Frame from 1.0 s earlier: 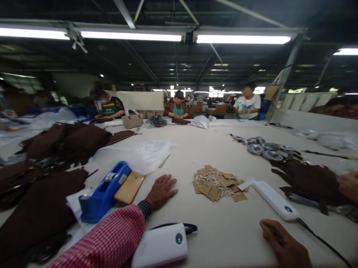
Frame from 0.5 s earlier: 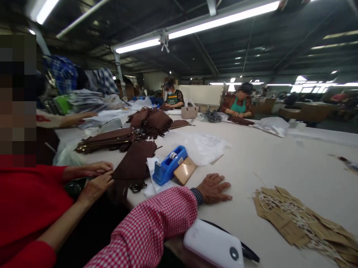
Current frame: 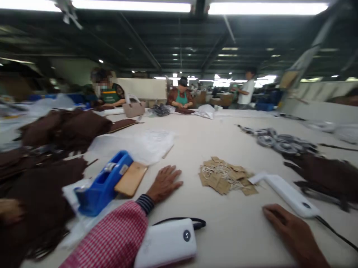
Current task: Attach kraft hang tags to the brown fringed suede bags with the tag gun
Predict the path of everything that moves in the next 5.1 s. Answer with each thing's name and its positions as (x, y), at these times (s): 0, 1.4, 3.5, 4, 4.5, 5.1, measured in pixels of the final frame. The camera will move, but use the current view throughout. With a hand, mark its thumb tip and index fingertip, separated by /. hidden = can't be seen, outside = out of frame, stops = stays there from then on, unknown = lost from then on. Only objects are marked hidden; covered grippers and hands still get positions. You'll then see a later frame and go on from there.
left hand: (181, 183)/(181, 172) (174, 182)/(179, 174) unknown
right hand: (264, 210)/(265, 213) (246, 201)/(244, 204) (246, 201)/(243, 201) stops

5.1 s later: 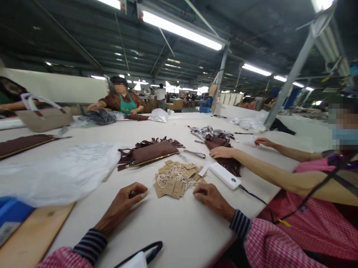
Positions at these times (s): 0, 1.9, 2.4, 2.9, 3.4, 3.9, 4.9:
brown fringed suede bag: (151, 153) hidden (183, 198) (168, 205) (168, 211) (170, 209) (164, 216)
left hand: (147, 192)/(148, 191) (178, 208)/(186, 194) (171, 185)/(177, 176) (157, 194)/(156, 185) (137, 201)/(143, 185) (125, 199)/(132, 197) (153, 187)/(150, 191)

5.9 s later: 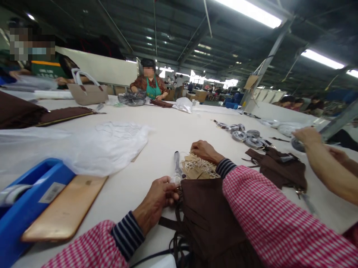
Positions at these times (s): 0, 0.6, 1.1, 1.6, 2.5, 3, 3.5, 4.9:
brown fringed suede bag: (210, 212) (200, 213) (215, 208) (212, 213) (212, 217) (212, 217) (212, 215) (210, 213)
kraft hang tag with string: hidden hidden (203, 149) (204, 206) (206, 206) (206, 207) (206, 208) (181, 190)
left hand: (181, 184)/(175, 185) (173, 175)/(172, 179) (174, 175)/(171, 178) (172, 172)/(169, 178) (171, 171)/(169, 177) (171, 173)/(170, 177) (176, 183)/(173, 177) (170, 173)/(171, 177)
right hand: (192, 152)/(192, 155) (183, 150)/(182, 151) (215, 125)/(219, 127) (186, 176)/(189, 179) (180, 175)/(179, 178) (181, 176)/(181, 179) (179, 177)/(179, 181) (182, 174)/(186, 179)

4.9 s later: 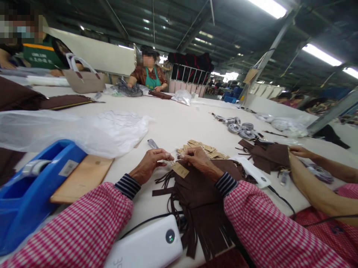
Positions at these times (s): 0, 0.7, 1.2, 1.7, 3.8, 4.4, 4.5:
brown fringed suede bag: (204, 192) (205, 191) (199, 190) (213, 190) hidden hidden hidden
kraft hang tag with string: (180, 170) (182, 158) (163, 154) (145, 151) hidden hidden hidden
left hand: (171, 155)/(171, 159) (168, 155)/(171, 154) (172, 159)/(174, 152) (144, 144)/(146, 140) (196, 160)/(198, 152) (173, 171)/(175, 158) (173, 171)/(176, 160)
right hand: (181, 157)/(184, 162) (185, 161)/(182, 163) (173, 156)/(173, 151) (239, 175)/(236, 172) unknown

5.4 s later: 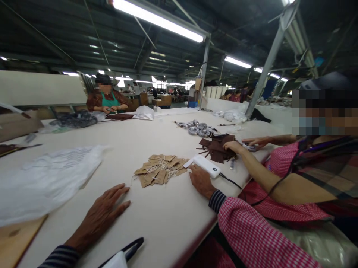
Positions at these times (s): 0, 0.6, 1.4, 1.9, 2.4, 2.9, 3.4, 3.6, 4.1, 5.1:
brown fringed suede bag: (219, 148) (219, 148) (219, 148) (219, 148) (219, 148) (219, 148) (219, 148) (219, 148) (164, 167) (167, 142)
right hand: (191, 173)/(189, 171) (183, 158)/(184, 162) (192, 190)/(189, 190) (192, 190)/(190, 191) (192, 190)/(189, 192) (192, 190)/(190, 191) (193, 190)/(190, 191) (196, 184)/(192, 181) (169, 180)/(163, 179) (163, 132)/(163, 131)

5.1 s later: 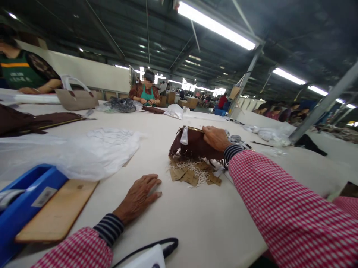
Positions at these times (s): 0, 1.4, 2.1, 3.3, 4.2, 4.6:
brown fringed suede bag: (197, 144) (222, 190) (190, 207) (183, 208) (190, 212) (194, 207)
right hand: (206, 135)/(204, 134) (242, 168)/(230, 169) (184, 176)/(183, 175) (159, 170)/(165, 172) (187, 186)/(187, 187) (199, 163)/(196, 163)

